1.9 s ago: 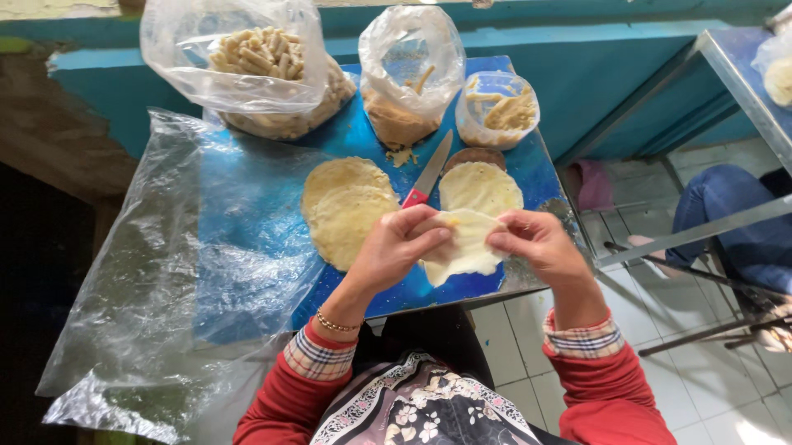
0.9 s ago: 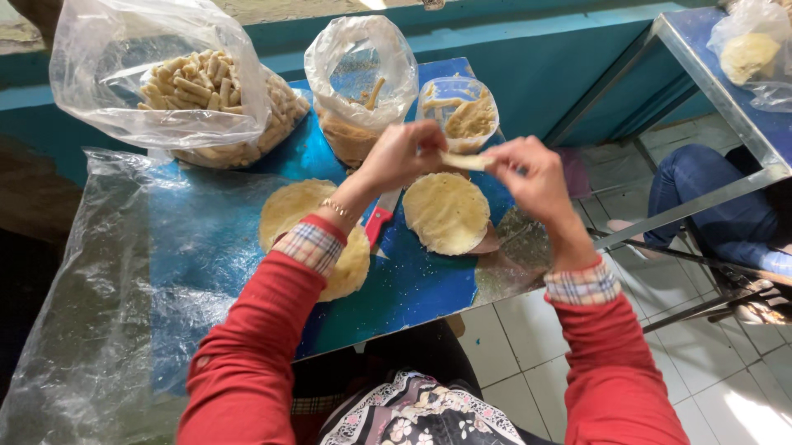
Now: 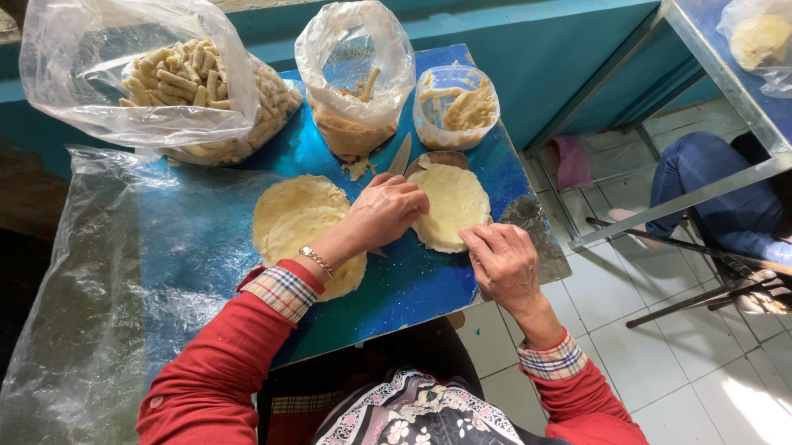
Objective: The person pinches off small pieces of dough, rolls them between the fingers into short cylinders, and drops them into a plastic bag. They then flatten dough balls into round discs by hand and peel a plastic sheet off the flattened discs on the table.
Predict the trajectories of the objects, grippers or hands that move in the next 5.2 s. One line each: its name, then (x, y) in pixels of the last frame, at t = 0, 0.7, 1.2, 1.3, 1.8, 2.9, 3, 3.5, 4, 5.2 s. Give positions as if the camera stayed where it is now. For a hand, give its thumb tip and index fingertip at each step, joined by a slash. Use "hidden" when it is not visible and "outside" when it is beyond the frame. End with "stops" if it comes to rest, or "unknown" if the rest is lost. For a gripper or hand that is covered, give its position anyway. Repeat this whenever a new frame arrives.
left hand: (416, 215)/(420, 213) (391, 228)/(399, 227) (388, 290)/(391, 280) (382, 297)/(386, 285) (373, 294)/(377, 284) (401, 229)/(407, 226) (408, 188)/(414, 185) (431, 159)/(430, 157) (432, 162)/(423, 164) (330, 292)/(304, 264)
right hand: (471, 246)/(462, 229) (479, 242)/(472, 233) (437, 155)/(444, 150) (435, 155)/(440, 149) (441, 151)/(443, 148) (449, 161)/(447, 155) (448, 157)/(446, 152) (441, 162)/(442, 155) (441, 164)/(445, 160) (359, 272)/(355, 263)

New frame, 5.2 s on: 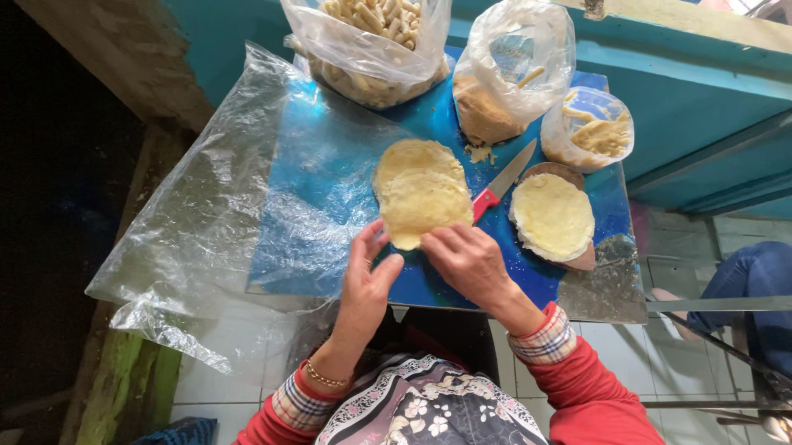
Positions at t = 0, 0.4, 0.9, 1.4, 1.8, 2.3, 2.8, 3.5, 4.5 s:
small stack of dough wrappers: (426, 208) (428, 211) (427, 207) (427, 211) (432, 210) (420, 222) (419, 228) (410, 231) (423, 231)
thin round dough wrapper: hidden hidden hidden hidden hidden (473, 222) (514, 214) (540, 215) (553, 216)
left hand: (397, 257)/(380, 223) (414, 231)/(414, 226) (415, 237)/(415, 233) (425, 240)/(416, 234) (437, 243)/(430, 232) (389, 232)/(384, 220) (377, 235)/(372, 222) (374, 241)/(371, 226) (380, 239)/(390, 227)
right hand: (429, 249)/(430, 239) (441, 239)/(443, 231) (435, 246)/(436, 237) (451, 228)/(446, 228) (446, 229)/(451, 210) (501, 196)/(502, 189) (562, 198)/(554, 189) (549, 200)/(555, 200) (478, 248)/(491, 234)

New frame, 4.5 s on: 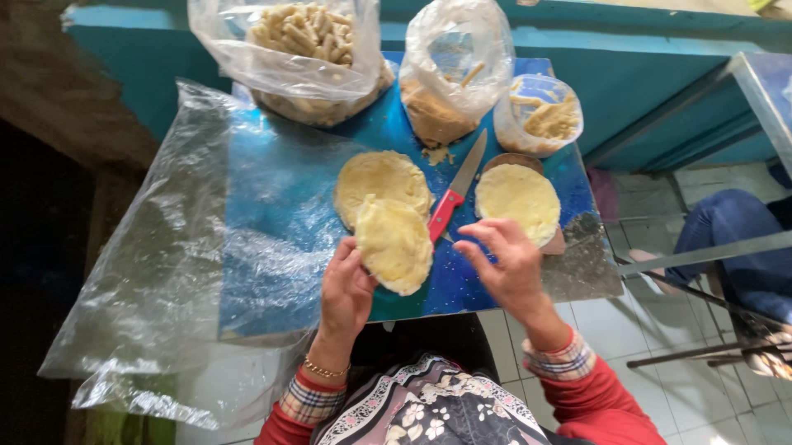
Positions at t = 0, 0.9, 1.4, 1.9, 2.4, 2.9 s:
small stack of dough wrappers: (394, 244) (405, 240) (414, 239) (402, 236) stops
left hand: (355, 254)/(364, 240) (388, 264)/(393, 263) (398, 265)/(404, 265) (371, 251)/(378, 248) (398, 265)/(392, 251) (398, 268)/(392, 258)
right hand: (454, 247)/(464, 232) (406, 266)/(410, 254) (419, 262)/(415, 252) (399, 281)/(407, 265) (410, 275)/(409, 262) (408, 264)/(408, 250)

